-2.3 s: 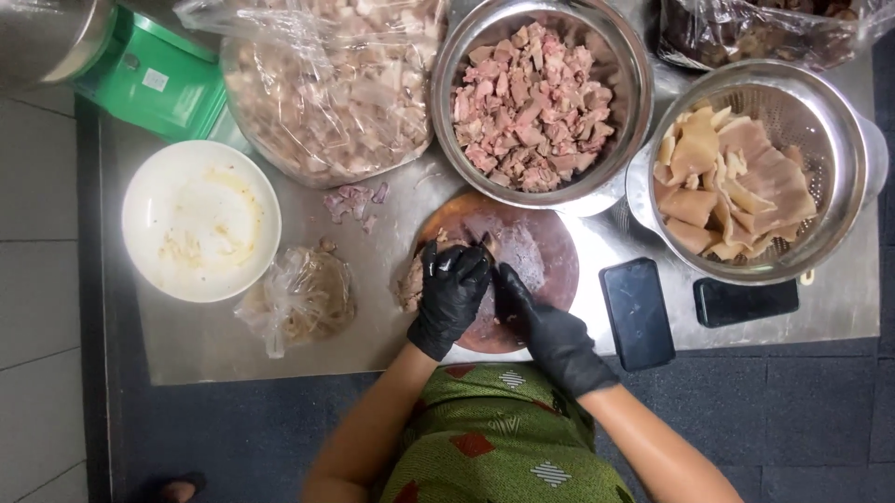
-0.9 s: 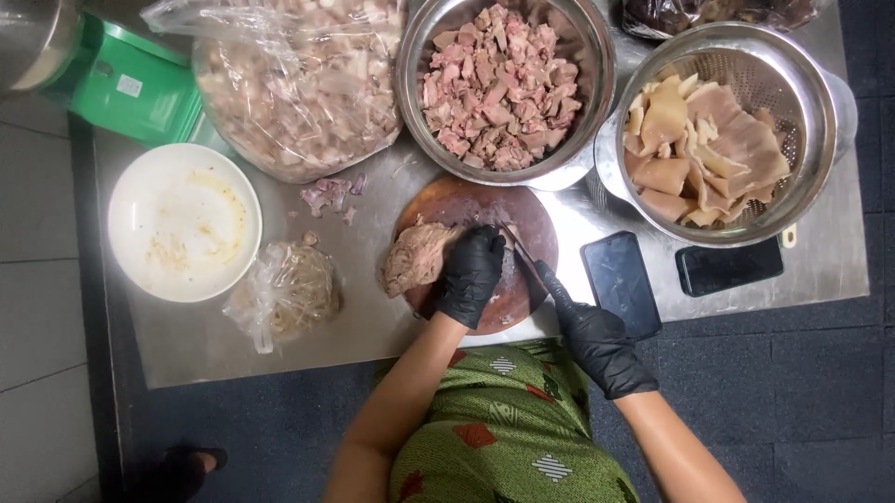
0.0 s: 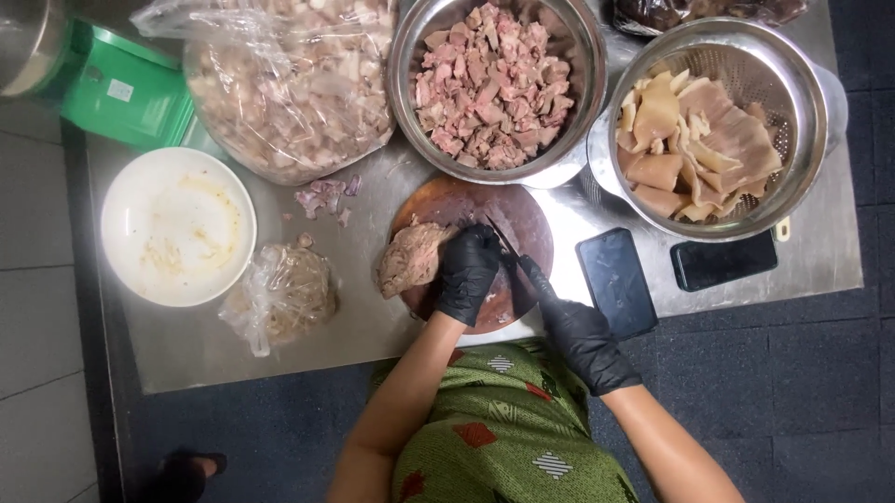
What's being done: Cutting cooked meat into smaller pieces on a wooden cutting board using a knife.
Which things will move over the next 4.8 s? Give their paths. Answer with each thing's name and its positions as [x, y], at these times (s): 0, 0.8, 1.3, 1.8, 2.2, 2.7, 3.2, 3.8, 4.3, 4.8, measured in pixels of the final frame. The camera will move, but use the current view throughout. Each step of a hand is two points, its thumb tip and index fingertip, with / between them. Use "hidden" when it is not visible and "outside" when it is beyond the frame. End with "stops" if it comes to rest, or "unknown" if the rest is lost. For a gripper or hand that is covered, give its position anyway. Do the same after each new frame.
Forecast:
kitchen knife: [517, 260] [483, 224] [553, 225] [582, 257] [568, 250] [558, 208] [591, 232] [492, 272] [480, 264] [473, 249]
handful of cut meat pieces: hidden hidden [499, 242] [495, 236] [467, 84] [465, 72] hidden hidden hidden hidden
left hand: [496, 236]/[497, 237] [495, 250]/[495, 251] [501, 256]/[488, 216] [518, 236]/[507, 233] [481, 87]/[475, 66] [469, 68]/[467, 48] [493, 105]/[494, 88] [440, 250]/[425, 221] [453, 258]/[441, 237] [448, 253]/[434, 233]
right hand: [541, 327]/[525, 273] [504, 291]/[498, 249] [565, 275]/[560, 222] [578, 294]/[597, 249] [575, 282]/[594, 241] [564, 252]/[578, 216] [578, 270]/[599, 229] [511, 328]/[520, 306] [493, 298]/[503, 307] [493, 300]/[486, 256]

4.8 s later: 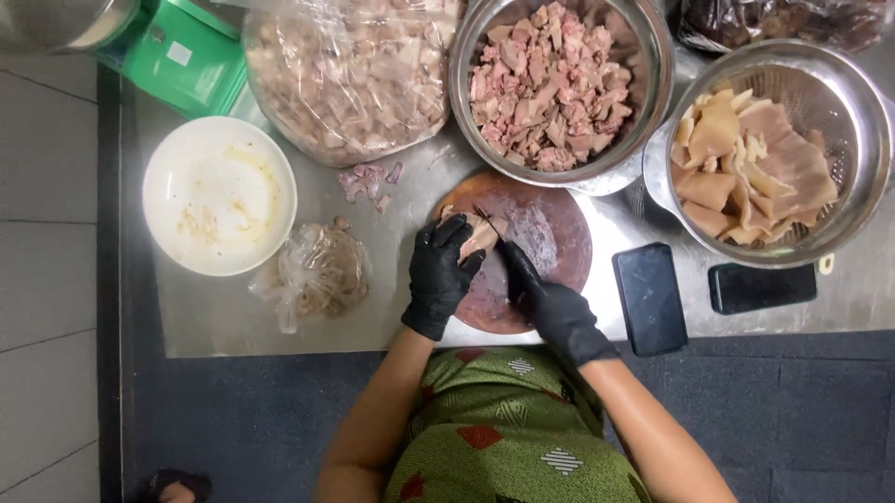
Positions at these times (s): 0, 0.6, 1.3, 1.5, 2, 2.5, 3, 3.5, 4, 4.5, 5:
kitchen knife: [503, 247] [520, 258] [495, 255] [466, 208] [488, 239] [536, 262] [514, 261] [503, 243] [510, 252] [497, 244] [492, 237]
large chunk of cooked meat: [464, 238] [471, 257] [450, 231] [448, 227] [474, 267] [473, 265] [463, 266] stops
left hand: [482, 249]/[469, 227] [475, 269]/[471, 242] [477, 266]/[473, 239] [471, 261]/[466, 234] [475, 279]/[475, 254] [497, 237]/[485, 215] [481, 218]/[472, 208] [490, 215]/[476, 208] [481, 217]/[468, 205] [481, 217]/[473, 211] [473, 207]/[465, 212]
right hand: [519, 300]/[516, 256] [517, 311]/[518, 256] [514, 311]/[519, 282] [480, 262]/[477, 217] [500, 297]/[496, 249] [537, 339]/[552, 319] [532, 329]/[531, 297] [520, 295]/[517, 252] [522, 311]/[522, 260] [516, 298]/[513, 252] [504, 276]/[504, 296]

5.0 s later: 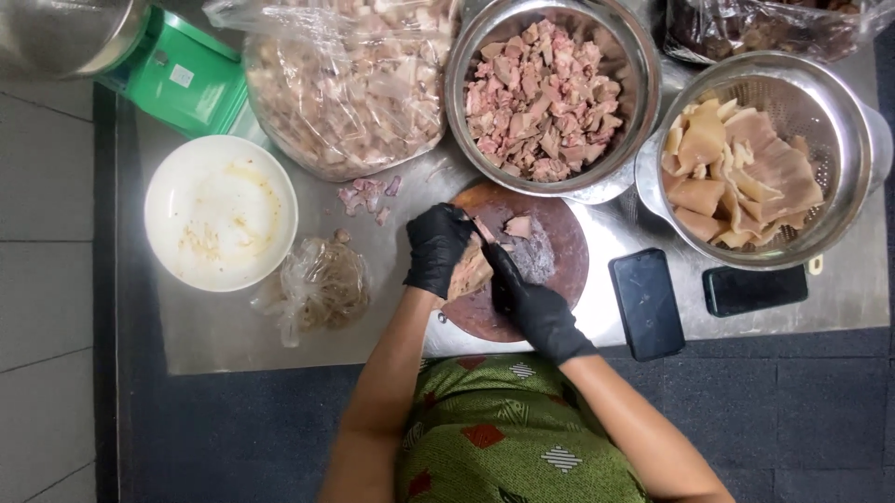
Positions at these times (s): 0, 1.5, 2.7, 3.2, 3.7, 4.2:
kitchen knife: [489, 247] [552, 267] [529, 258] [522, 252] [547, 259] [601, 264]
handful of cut meat pieces: [516, 226] [511, 237] [511, 239] [516, 240] [516, 236] [544, 175]
left hand: [470, 218]/[462, 223] [505, 229]/[503, 235] [487, 246]/[488, 247] [504, 237]/[503, 236] [513, 232]/[517, 214] [557, 202]/[551, 188]
right hand: [503, 285]/[504, 305] [559, 335]/[562, 281] [539, 328]/[542, 283] [517, 317]/[522, 253] [541, 311]/[545, 287] [592, 316]/[597, 289]

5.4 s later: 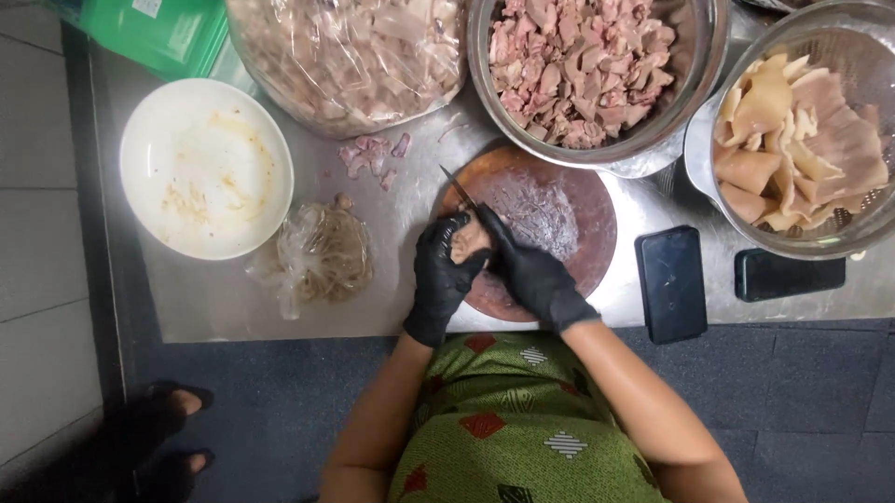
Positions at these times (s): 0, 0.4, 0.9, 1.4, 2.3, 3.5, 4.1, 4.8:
kitchen knife: [475, 211] [470, 209] [536, 266] [562, 264] [525, 210] [537, 250] [510, 209] [554, 253]
large chunk of cooked meat: [466, 242] [468, 255] [488, 281] [472, 294] stops
left hand: [488, 252]/[465, 217] [487, 264]/[476, 230] [495, 281]/[482, 245] [528, 225]/[522, 223] [515, 205]/[511, 218] [521, 240]/[515, 225] [514, 236]/[505, 232] [527, 230]/[506, 230]
right hand: [499, 282]/[494, 238] [493, 270]/[490, 233] [553, 323]/[561, 303] [573, 321]/[572, 306] [536, 243]/[533, 251] [550, 304]/[556, 304] [522, 262]/[516, 213] [563, 305]/[567, 301]

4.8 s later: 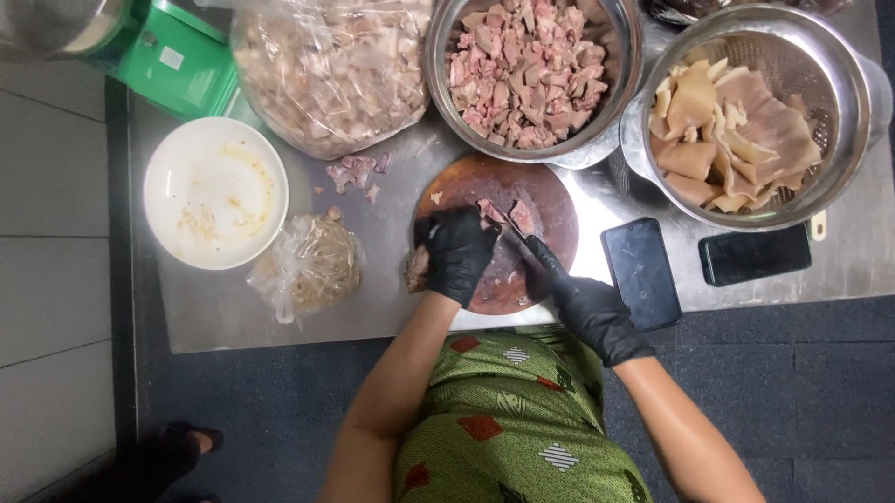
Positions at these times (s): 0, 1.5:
kitchen knife: [527, 246] [504, 263]
left hand: [498, 223]/[480, 225] [472, 221]/[462, 219]
right hand: [537, 292]/[545, 293] [495, 322]/[512, 277]

